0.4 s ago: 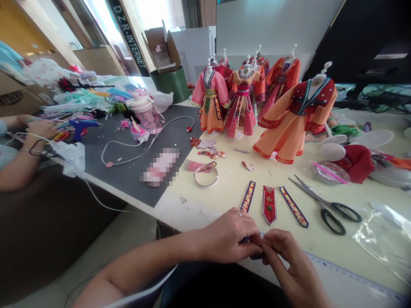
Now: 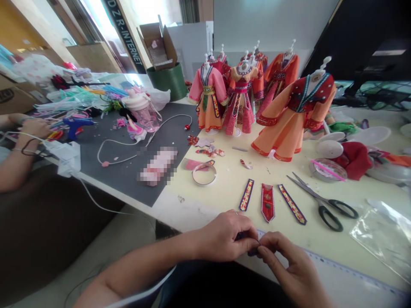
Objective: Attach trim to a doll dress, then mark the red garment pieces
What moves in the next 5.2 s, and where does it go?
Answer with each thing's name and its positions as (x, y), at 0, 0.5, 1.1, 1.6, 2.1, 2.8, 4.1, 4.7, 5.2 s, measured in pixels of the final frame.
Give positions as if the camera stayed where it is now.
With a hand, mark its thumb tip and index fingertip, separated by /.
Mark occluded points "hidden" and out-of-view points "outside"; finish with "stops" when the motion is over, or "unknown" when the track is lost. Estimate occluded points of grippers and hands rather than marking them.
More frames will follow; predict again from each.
purple patterned fabric band: (252, 249) (257, 246) (265, 238) (265, 236) (266, 236) (262, 241) (260, 232) stops
left hand: (260, 246)/(257, 247) (266, 259)/(260, 256) (240, 234)/(245, 227) (236, 224)/(242, 213) (235, 222)/(243, 211) (235, 233)/(243, 227) (246, 205)/(251, 203) (245, 206)/(249, 202) (245, 205)/(251, 199)
right hand: (259, 247)/(257, 251) (268, 251)/(268, 255) (301, 247)/(304, 241) (299, 248)/(300, 239) (300, 249)/(300, 240) (299, 256)/(291, 247) (275, 221)/(265, 213) stops

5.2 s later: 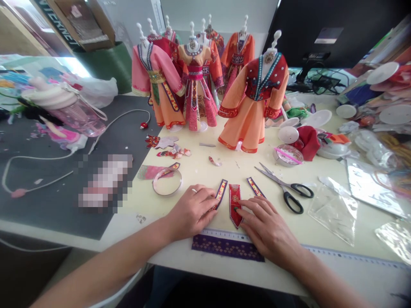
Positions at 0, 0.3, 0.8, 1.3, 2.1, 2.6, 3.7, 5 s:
narrow floral strip with navy border: (220, 194) (221, 198) (223, 202) stops
narrow floral strip with navy border: (258, 192) (258, 192) (258, 192) (258, 192) (258, 192) (258, 192) (256, 196) (255, 201)
left hand: (215, 211)/(221, 202) (216, 213)/(221, 208) (219, 217)/(226, 204) (219, 219)/(224, 210) (219, 221)/(226, 209) (219, 221)/(227, 210) (226, 240)/(235, 214) (238, 238)/(245, 219)
right hand: (245, 222)/(236, 213) (242, 223)/(235, 215) (243, 223)/(234, 215) (243, 224)/(235, 217) (243, 225)/(233, 219) (243, 225)/(233, 220) (258, 219)/(251, 211) (260, 201)/(256, 201)

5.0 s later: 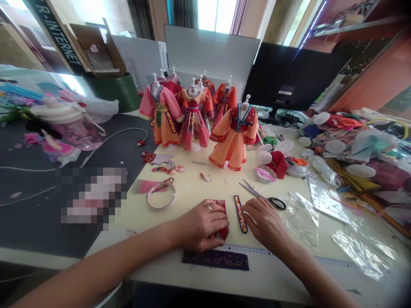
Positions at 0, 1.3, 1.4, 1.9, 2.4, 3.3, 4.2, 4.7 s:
narrow floral strip with navy border: (241, 214) (238, 211) (237, 209) (233, 218) stops
left hand: (226, 245)/(232, 228) (226, 249)/(229, 234) (226, 249)/(229, 235) (226, 249)/(228, 234) (225, 248)/(228, 233) (224, 246)/(232, 232) (223, 238)/(224, 222) (223, 237)/(225, 222)
right hand: (244, 212)/(241, 212) (243, 209)/(241, 210) (241, 210)/(238, 212) (236, 220)/(232, 220) (238, 223)/(231, 218) (238, 221)/(233, 215) (234, 223)/(227, 215) (234, 223)/(227, 215)

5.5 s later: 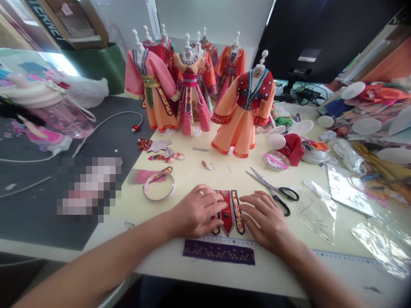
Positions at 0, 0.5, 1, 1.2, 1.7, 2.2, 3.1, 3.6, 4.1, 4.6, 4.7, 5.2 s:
purple patterned fabric band: (219, 252) (222, 252) (222, 253) (225, 253) (235, 201) (229, 186) (228, 189) stops
left hand: (223, 222)/(228, 207) (195, 241)/(196, 241) (194, 245)/(194, 252) (193, 250)/(196, 254) (206, 195)/(212, 186) (207, 184)/(213, 174) (206, 187)/(212, 177) (205, 187)/(212, 177) (205, 188)/(212, 179) (205, 187)/(212, 177) (206, 186)/(213, 176) (229, 222)/(232, 199)
right hand: (245, 215)/(237, 209) (254, 250)/(249, 248) (252, 253)/(252, 260) (259, 256)/(256, 263) (267, 203)/(264, 197) (253, 185)/(251, 181) (249, 187)/(247, 182) (248, 187)/(246, 183) stops

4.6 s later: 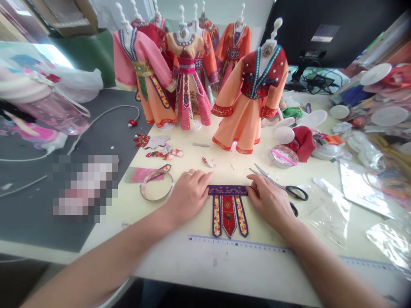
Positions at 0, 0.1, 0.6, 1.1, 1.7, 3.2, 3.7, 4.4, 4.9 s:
left hand: (206, 186)/(213, 175) (207, 185)/(214, 174) (231, 224)/(235, 199) (233, 234)/(235, 201) (231, 235)/(235, 200) (228, 222)/(231, 196) (230, 225)/(233, 198) (225, 216)/(228, 193) (223, 215)/(230, 199)
right hand: (251, 186)/(247, 179) (251, 186)/(248, 179) (251, 186)/(248, 178) (255, 191)/(248, 180) (239, 211)/(228, 194) (243, 203)/(233, 193) (240, 205)/(228, 196) (240, 204)/(229, 194) (240, 205)/(227, 197)

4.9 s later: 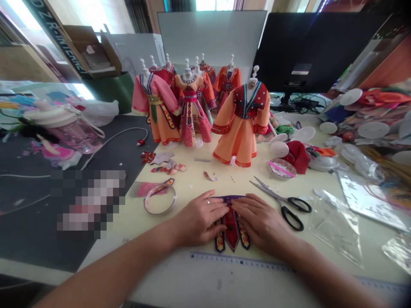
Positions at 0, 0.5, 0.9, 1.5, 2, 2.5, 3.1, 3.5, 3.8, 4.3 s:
purple patterned fabric band: (230, 199) (230, 199) (230, 199) (228, 204) (229, 205) (230, 210) (230, 206) (237, 199) (250, 141) (249, 118)
narrow floral strip with navy border: (220, 234) (220, 234) (220, 234) (220, 247) (219, 253) (220, 271) (221, 263) (229, 268) (258, 162) (242, 122)
red pointed fabric panel: (231, 228) (231, 228) (231, 228) (233, 237) (233, 238) (234, 248) (236, 241) (242, 237) (257, 160) (249, 131)
narrow floral strip with navy border: (243, 230) (243, 230) (243, 230) (248, 237) (250, 242) (252, 248) (257, 246) (266, 248) (271, 163) (263, 130)
left hand: (226, 228)/(232, 211) (219, 209)/(224, 200) (214, 201)/(216, 193) (215, 202)/(215, 204) (214, 203)/(221, 193) (216, 205)/(217, 207) (217, 202)/(218, 203) (223, 195)/(223, 194) (237, 145)/(238, 143) (237, 123)/(237, 125)
right hand: (242, 217)/(229, 209) (245, 212)/(234, 206) (245, 204)/(237, 198) (246, 201)/(241, 202) (245, 209)/(236, 196) (246, 209)/(241, 210) (245, 205)/(241, 206) (250, 197)/(249, 199) (260, 144)/(257, 147) (257, 123)/(254, 126)

